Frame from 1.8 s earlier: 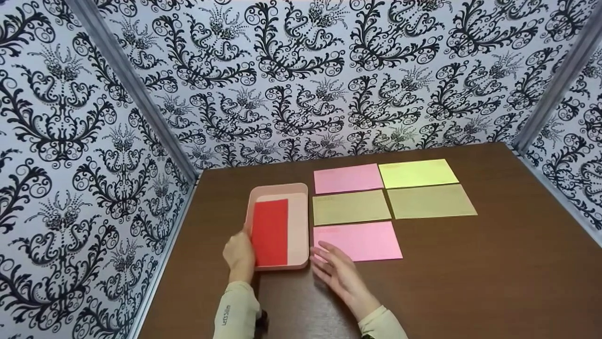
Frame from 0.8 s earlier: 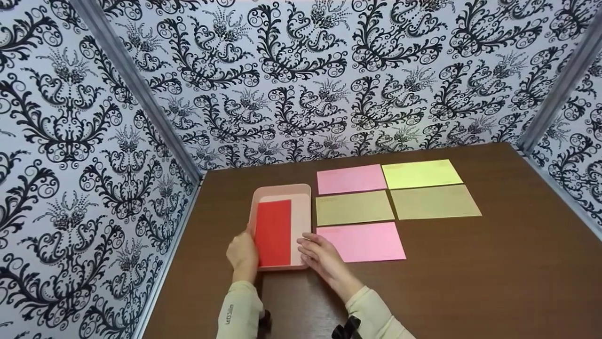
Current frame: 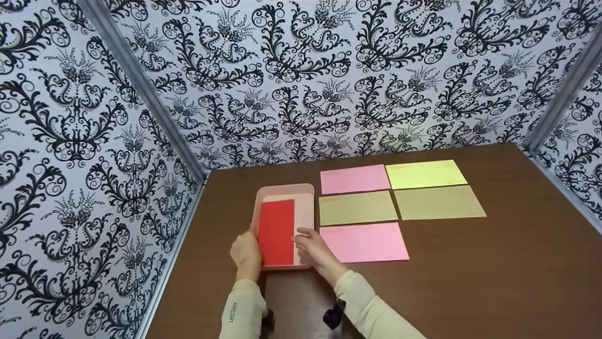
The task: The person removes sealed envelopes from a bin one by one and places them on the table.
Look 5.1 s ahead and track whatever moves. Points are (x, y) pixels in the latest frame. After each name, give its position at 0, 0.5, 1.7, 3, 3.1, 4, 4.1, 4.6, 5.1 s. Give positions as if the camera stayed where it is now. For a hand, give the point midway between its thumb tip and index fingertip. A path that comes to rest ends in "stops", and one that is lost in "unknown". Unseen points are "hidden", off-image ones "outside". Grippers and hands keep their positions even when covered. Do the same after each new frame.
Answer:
red envelope: (277, 233) (277, 233) (275, 230) (277, 225) (277, 225) (283, 224) (285, 223) (299, 225) (308, 227)
right hand: (297, 237) (295, 238) (292, 236) (288, 240) (288, 239) (297, 233) (299, 231) (314, 232) (325, 236)

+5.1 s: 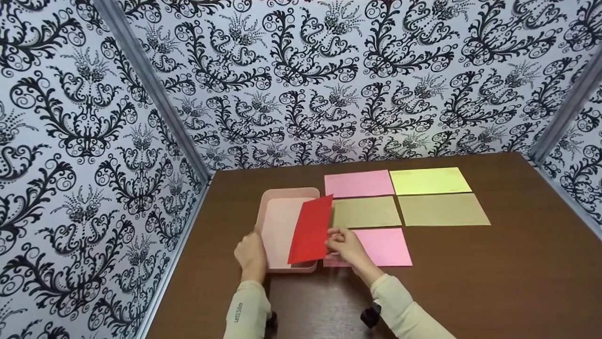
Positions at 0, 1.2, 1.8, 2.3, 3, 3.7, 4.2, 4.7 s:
red envelope: (311, 230) (364, 231) (428, 231) (469, 248) (465, 253) (460, 253) stops
right hand: (328, 239) (383, 245) (443, 247) (479, 267) (469, 274) (456, 269) stops

